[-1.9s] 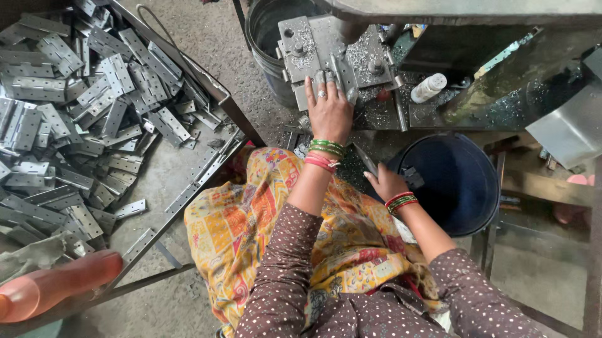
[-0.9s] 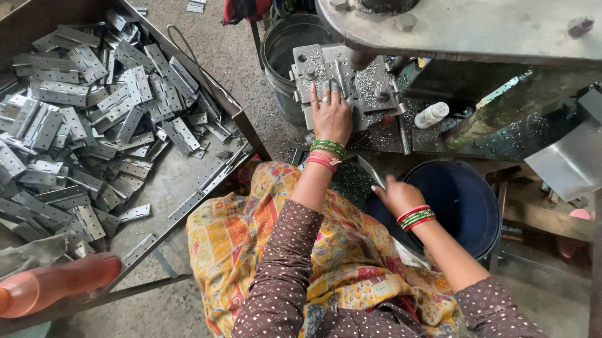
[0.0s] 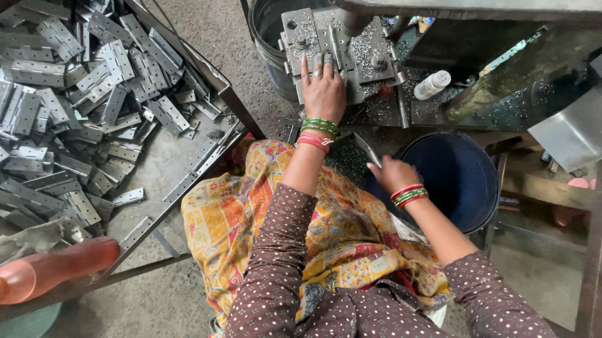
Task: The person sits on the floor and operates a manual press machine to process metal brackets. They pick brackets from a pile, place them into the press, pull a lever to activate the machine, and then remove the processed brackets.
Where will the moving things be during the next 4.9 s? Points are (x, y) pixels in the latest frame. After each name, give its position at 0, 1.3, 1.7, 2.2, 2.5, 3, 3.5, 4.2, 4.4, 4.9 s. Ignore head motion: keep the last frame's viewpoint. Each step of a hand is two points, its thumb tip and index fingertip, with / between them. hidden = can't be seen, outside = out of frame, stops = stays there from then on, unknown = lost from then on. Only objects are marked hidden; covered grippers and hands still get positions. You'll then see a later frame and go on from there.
steel hinge bracket with holes: (169, 115) (169, 115) (169, 115) (158, 124) (173, 127) (171, 158) (207, 142) (212, 143) (212, 143) (214, 152)
left hand: (336, 77)/(332, 67) (274, 160)/(261, 145) (191, 133)/(170, 130) (175, 134)/(148, 132) (177, 140)/(165, 138) (178, 158)/(169, 157) (207, 151)/(204, 149) (206, 158)/(206, 148) (204, 158)/(200, 147) (205, 162)/(202, 155)
right hand: (369, 166)/(385, 165) (372, 175)/(390, 173) (370, 171)/(390, 171) (383, 164)/(398, 162) (383, 162)/(394, 161) (375, 161)/(385, 159) stops

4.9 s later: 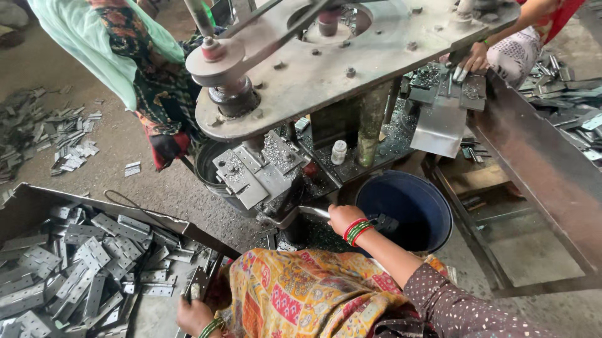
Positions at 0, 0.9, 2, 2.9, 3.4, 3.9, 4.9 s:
steel hinge bracket with holes: (197, 284) (198, 284) (204, 272) (264, 179) (259, 175) (252, 168) (247, 159)
left hand: (191, 297)/(186, 292) (192, 299)/(190, 295) (200, 284)/(195, 275) (276, 196)/(272, 194) (269, 190)/(264, 187) (266, 187)/(261, 181) (262, 184)/(257, 179)

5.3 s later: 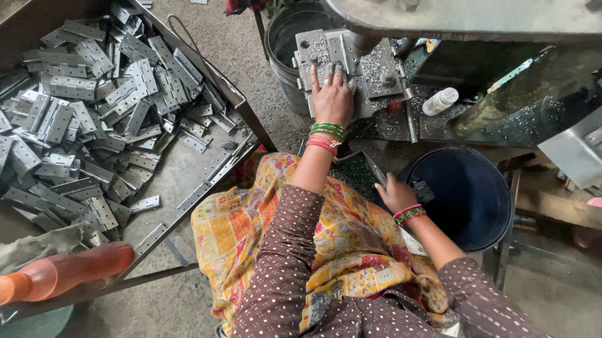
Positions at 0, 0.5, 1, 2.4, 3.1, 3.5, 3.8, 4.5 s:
metal press lever handle: (375, 170) (382, 159) (384, 155) (379, 156) (382, 161) (379, 177) (381, 165) (376, 176)
steel hinge bracket with holes: (344, 54) (356, 97) (359, 91) (346, 96) (344, 95) (347, 92) (343, 87) (346, 86)
left hand: (348, 86)/(341, 79) (356, 130)/(355, 115) (362, 109)/(362, 103) (341, 125)/(341, 104) (351, 116)/(344, 104) (351, 114)/(345, 104) (349, 111)/(343, 102) (347, 106)/(343, 98)
right hand: (377, 182)/(388, 173) (387, 172)/(398, 162) (389, 170)/(399, 164) (381, 177)/(397, 175) (384, 178)/(398, 176) (376, 189)/(390, 190) (387, 184)/(402, 185) (377, 189)/(391, 191)

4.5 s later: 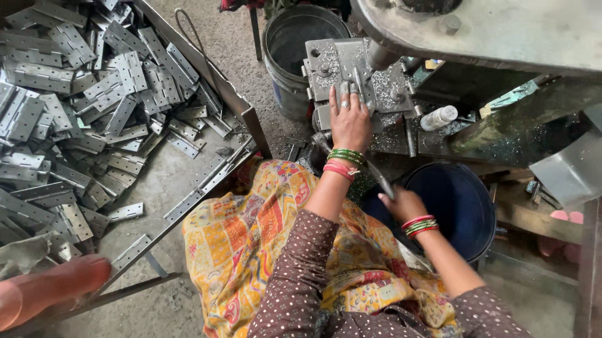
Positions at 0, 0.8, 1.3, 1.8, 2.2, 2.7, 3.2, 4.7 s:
metal press lever handle: (380, 179) (370, 167) (371, 179) (382, 166) (387, 167) (390, 162) (386, 159) (382, 162)
steel hinge bracket with holes: (358, 87) (349, 64) (349, 73) (349, 58) stops
left hand: (361, 110)/(356, 100) (352, 99)/(347, 86) (352, 98)/(349, 86) (332, 176)/(333, 157) (264, 167)/(253, 152) (244, 172)/(239, 165) (221, 164)/(213, 154) (190, 142)/(186, 137)
right hand: (381, 193)/(395, 194) (373, 186)/(383, 182) (376, 193)/(384, 192) (390, 186)/(401, 185) (394, 185)/(406, 184) (398, 184)/(410, 182) (391, 178)/(407, 177) (390, 179)/(404, 181)

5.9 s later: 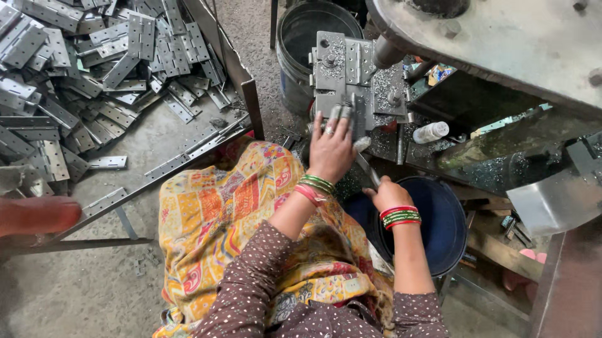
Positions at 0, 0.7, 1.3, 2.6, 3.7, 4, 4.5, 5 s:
metal press lever handle: (368, 170) (363, 181) (361, 182) (362, 186) (371, 174) stops
steel hinge bracket with holes: (352, 116) (355, 95) (356, 94) (358, 80) (358, 109) (373, 131) (358, 89) (359, 94)
left hand: (354, 140)/(349, 115) (359, 117)/(352, 101) (358, 118)/(352, 104) (355, 107)/(352, 104) (357, 141)/(357, 129) (361, 140)/(362, 131) (351, 110)/(348, 91) (357, 120)/(354, 106)
right hand: (366, 188)/(384, 187) (360, 191)/(375, 188) (359, 192)/(372, 193) (358, 196)/(369, 195) (367, 184)/(380, 180) stops

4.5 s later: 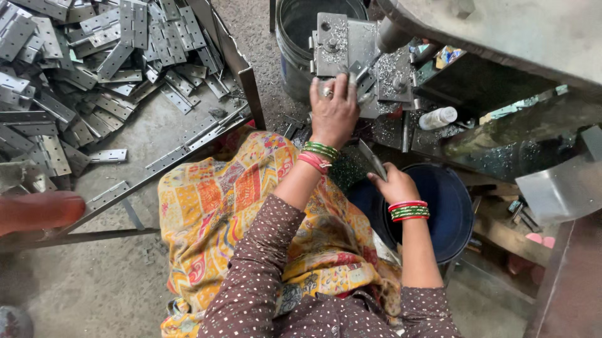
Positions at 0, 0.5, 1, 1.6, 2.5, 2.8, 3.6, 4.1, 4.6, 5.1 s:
metal press lever handle: (373, 160) (373, 164) (367, 172) (366, 173) (365, 167) (369, 168) (365, 169) (374, 160) (382, 161) (383, 152)
steel hinge bracket with holes: (359, 79) (362, 84) (360, 84) (359, 79) (360, 55) (360, 53) (363, 39) (361, 45) stops
left hand: (353, 101)/(349, 81) (359, 112)/(356, 97) (360, 105)/(352, 95) (358, 98)/(353, 88) (354, 92)/(351, 84) (357, 89)/(354, 84) (357, 83)/(354, 81) (297, 168)/(300, 147) (230, 124)/(228, 112) (233, 114)/(245, 115)
right hand: (370, 176)/(383, 170) (369, 176)/(383, 173) (362, 185)/(375, 186) (364, 190)/(378, 185) (363, 186)/(376, 179) (369, 187)/(383, 186) (364, 185)/(375, 181) (376, 181)/(393, 181) (386, 179)/(398, 180) (386, 178)/(398, 179)

